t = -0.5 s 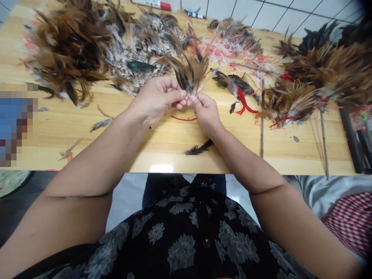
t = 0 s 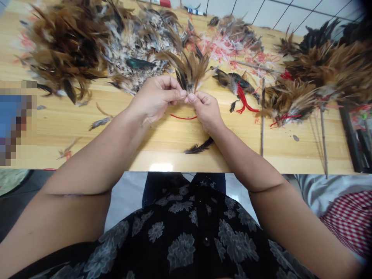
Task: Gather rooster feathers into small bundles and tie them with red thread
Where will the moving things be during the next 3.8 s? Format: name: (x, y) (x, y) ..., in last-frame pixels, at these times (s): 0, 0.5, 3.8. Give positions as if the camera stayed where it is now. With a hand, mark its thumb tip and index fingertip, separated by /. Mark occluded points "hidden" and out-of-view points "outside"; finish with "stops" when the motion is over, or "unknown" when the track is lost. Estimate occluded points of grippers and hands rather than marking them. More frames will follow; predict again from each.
brown rooster feather bundle: (189, 73) (189, 73) (235, 11)
left hand: (191, 99)/(176, 92) (203, 96)/(179, 94) unknown
right hand: (174, 84)/(187, 103) (171, 86)/(189, 104) (221, 46)/(216, 56)

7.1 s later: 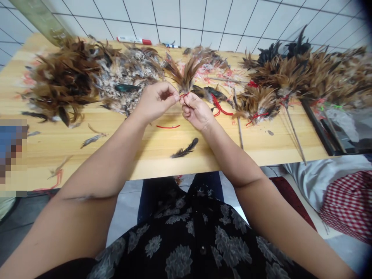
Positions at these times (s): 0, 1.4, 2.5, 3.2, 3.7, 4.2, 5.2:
brown rooster feather bundle: (184, 78) (179, 82) (178, 79) (179, 82) (180, 82) (179, 81) (187, 89)
left hand: (194, 99)/(188, 100) (184, 102)/(178, 98) (187, 96)/(176, 92) (179, 100)/(178, 97) (181, 99)/(177, 96) (179, 97)/(179, 91) (181, 100)/(177, 97)
right hand: (179, 97)/(187, 100) (175, 101)/(182, 102) (175, 91)/(183, 103) (181, 98)/(185, 103) (182, 97)/(185, 104) (179, 99)/(184, 105) (175, 104)/(182, 105)

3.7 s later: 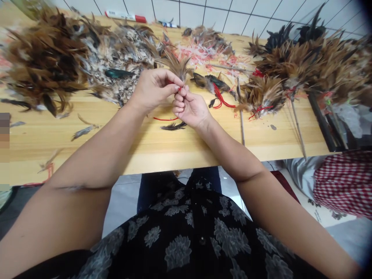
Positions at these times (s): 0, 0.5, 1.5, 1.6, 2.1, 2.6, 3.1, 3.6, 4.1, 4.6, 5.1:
brown rooster feather bundle: (178, 69) (178, 68) (187, 76) (188, 76) (191, 83) (184, 79) (185, 80) (184, 83) (182, 85) (183, 88) (183, 92)
red tying thread: (181, 87) (177, 84) (181, 88) (181, 88) (180, 89) (173, 86) (177, 90) (176, 90) (175, 88) (176, 89) (177, 91)
left hand: (180, 88)/(176, 85) (177, 86)/(177, 79) (180, 90)/(175, 86) (179, 90)/(175, 86) (179, 91)/(176, 88) (175, 86)/(167, 83) (174, 95)/(171, 87) (176, 96)/(177, 88) (174, 94)/(176, 86) (172, 94)/(178, 87) (173, 96)/(174, 90)
right hand: (180, 86)/(184, 94) (177, 89)/(183, 95) (174, 94)/(181, 96) stops

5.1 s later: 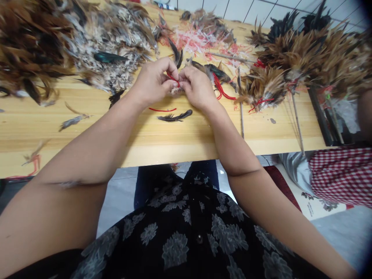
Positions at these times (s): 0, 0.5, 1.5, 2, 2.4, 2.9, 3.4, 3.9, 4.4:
brown rooster feather bundle: (181, 82) (181, 82) (183, 84) (188, 82) (179, 89) (175, 96) (175, 93) (176, 88) (179, 89)
red tying thread: (175, 80) (175, 79) (179, 81) (186, 79) (175, 86) (178, 86) (175, 82) (174, 74) (174, 73)
left hand: (171, 86)/(172, 79) (173, 87)/(174, 78) (173, 85)/(169, 80) (172, 86)/(168, 81) (180, 87)/(167, 80) (174, 88)/(173, 80) (174, 85)/(166, 75) (184, 70)/(162, 66) (180, 76)/(163, 64)
right hand: (172, 85)/(181, 84) (178, 84)/(182, 81) (186, 82)/(185, 80) (188, 81)/(192, 77) (181, 85)/(180, 87) (180, 87)/(173, 90) (176, 83)/(172, 84) (174, 79)/(174, 81) (169, 74)/(172, 72)

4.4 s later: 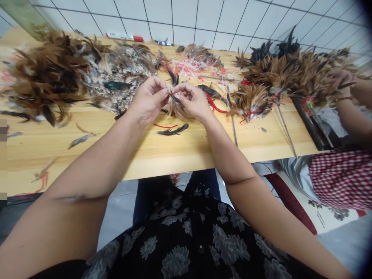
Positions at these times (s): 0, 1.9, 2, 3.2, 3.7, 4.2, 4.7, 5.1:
brown rooster feather bundle: (176, 106) (171, 116) (173, 114) (235, 83) (250, 98) (244, 105) stops
red tying thread: (171, 94) (170, 97) hidden hidden hidden (246, 122) stops
left hand: (176, 96)/(162, 88) (173, 98)/(169, 91) (169, 102)/(174, 98) (236, 100)/(229, 92) (236, 114)/(242, 105) (182, 97)/(184, 94) (127, 103)/(119, 101) (154, 97)/(151, 96)
right hand: (167, 94)/(169, 93) (168, 99)/(173, 106) (170, 98)/(173, 104) unknown

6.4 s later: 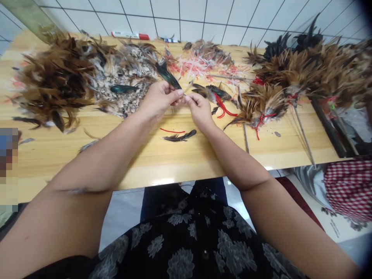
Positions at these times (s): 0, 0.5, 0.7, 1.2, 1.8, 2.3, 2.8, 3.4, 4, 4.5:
dark curved feather tuft: (169, 77) (168, 78) (172, 75) (174, 76) (177, 73) (181, 72) (173, 80) (170, 88) (173, 77) (165, 78)
glossy dark green feather: (124, 89) (124, 89) (124, 89) (124, 89) (133, 87) (157, 94) (165, 97) (168, 93) (168, 77) (163, 77)
left hand: (189, 90)/(177, 94) (188, 95)/(178, 96) (190, 95)/(176, 94) (185, 101)/(178, 97) (144, 95)/(127, 90) (146, 93)/(148, 96) (158, 95)/(156, 97) (161, 90)/(161, 88) (188, 98)/(173, 103) (181, 87)/(167, 96)
right hand: (178, 93)/(178, 102) (177, 91)/(180, 102) (177, 96)/(180, 104) (173, 99)/(181, 104) (173, 96)/(183, 103) (172, 94)/(181, 103) (161, 102)/(174, 110) (163, 107)/(175, 111) (169, 102)/(178, 107) (167, 100)/(174, 105)

